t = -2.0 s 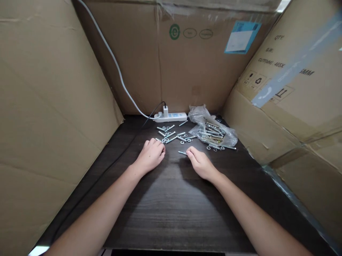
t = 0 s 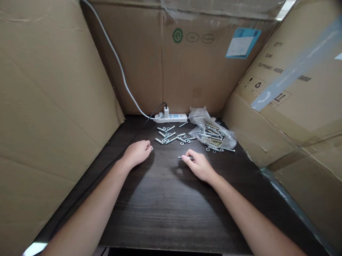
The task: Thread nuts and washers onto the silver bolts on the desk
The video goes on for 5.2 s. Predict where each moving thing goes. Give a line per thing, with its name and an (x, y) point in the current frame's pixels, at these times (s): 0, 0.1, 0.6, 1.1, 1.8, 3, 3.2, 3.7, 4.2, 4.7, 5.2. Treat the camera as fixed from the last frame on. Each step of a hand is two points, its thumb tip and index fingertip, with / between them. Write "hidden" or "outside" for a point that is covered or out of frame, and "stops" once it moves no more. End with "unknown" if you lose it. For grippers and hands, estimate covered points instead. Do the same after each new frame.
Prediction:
silver bolt: (183, 158) (183, 158) (183, 158) (183, 158) (184, 157) (179, 154) (178, 154) (179, 157) (179, 158) (179, 159) (176, 160)
silver hex nut: (152, 149) (153, 149) (153, 149) (153, 149) (156, 151) (162, 150) (166, 151) (175, 155) (175, 158) (175, 157) (169, 157)
left hand: (152, 147)/(147, 152) (152, 147)/(149, 150) (153, 148)/(152, 149) (147, 142)/(148, 143) (159, 151)/(154, 153) (165, 151)/(160, 155) (169, 153)/(166, 155) (175, 158)/(176, 155) (176, 160)/(175, 160) (177, 160)/(175, 158) (170, 149)/(170, 154)
right hand: (183, 157)/(187, 162) (182, 157)/(186, 162) (183, 157)/(186, 162) (183, 157)/(187, 162) (183, 156)/(187, 162) (202, 130)/(197, 141) (179, 154)/(185, 164) (179, 157)/(183, 165) (180, 157)/(184, 166) (180, 156)/(183, 164) (174, 162)/(175, 164)

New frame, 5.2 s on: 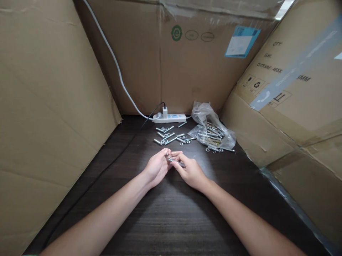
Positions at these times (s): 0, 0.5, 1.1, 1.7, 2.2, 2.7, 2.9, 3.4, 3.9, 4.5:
silver bolt: (176, 162) (177, 158) (179, 158) (180, 158) (179, 159) (179, 158) (179, 158) (179, 158) (180, 160) (184, 162)
silver hex nut: (169, 159) (171, 157) (174, 155) (176, 156) (176, 156) (176, 157) (176, 158) stops
left hand: (170, 150)/(170, 155) (168, 147)/(171, 154) (174, 157)/(178, 156) (177, 159)/(179, 157) (176, 160)/(177, 156) (174, 162)/(179, 158) (175, 162)/(180, 159) (178, 159)/(178, 162) (177, 160)/(175, 165) (178, 160)/(174, 166)
right hand: (174, 163)/(175, 165) (178, 159)/(180, 166) (178, 159)/(180, 164) (180, 158)/(182, 165) (180, 158)/(184, 166) (179, 160)/(182, 166) (179, 160)/(181, 166) (180, 158)/(186, 168) (180, 159)/(182, 168) (177, 163)/(179, 164)

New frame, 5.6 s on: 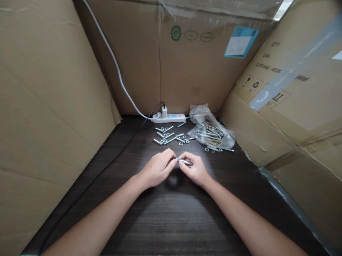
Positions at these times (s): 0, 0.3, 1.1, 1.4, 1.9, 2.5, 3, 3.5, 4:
left hand: (176, 161)/(176, 164) (176, 160)/(176, 163) (175, 161)/(177, 161) (174, 163)/(180, 155) (175, 162)/(178, 158) (178, 162)/(178, 163) (175, 163)/(180, 160) (174, 164)/(179, 155) (171, 164)/(177, 158)
right hand: (179, 163)/(179, 164) (179, 163)/(179, 164) (180, 162)/(181, 164) (181, 160)/(181, 163) (180, 157)/(182, 163) (179, 158)/(182, 164) (181, 158)/(184, 162) (182, 154)/(180, 156) (183, 155)/(180, 156)

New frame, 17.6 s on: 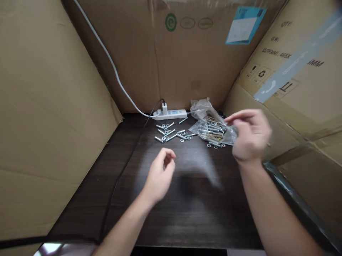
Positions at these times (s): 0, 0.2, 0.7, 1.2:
left hand: (169, 162)/(172, 160) (147, 137)/(150, 135) (156, 143)/(160, 139) (158, 141)/(160, 140)
right hand: (228, 123)/(223, 121) (204, 136)/(200, 136) (179, 140)/(174, 138) (171, 137)/(168, 136)

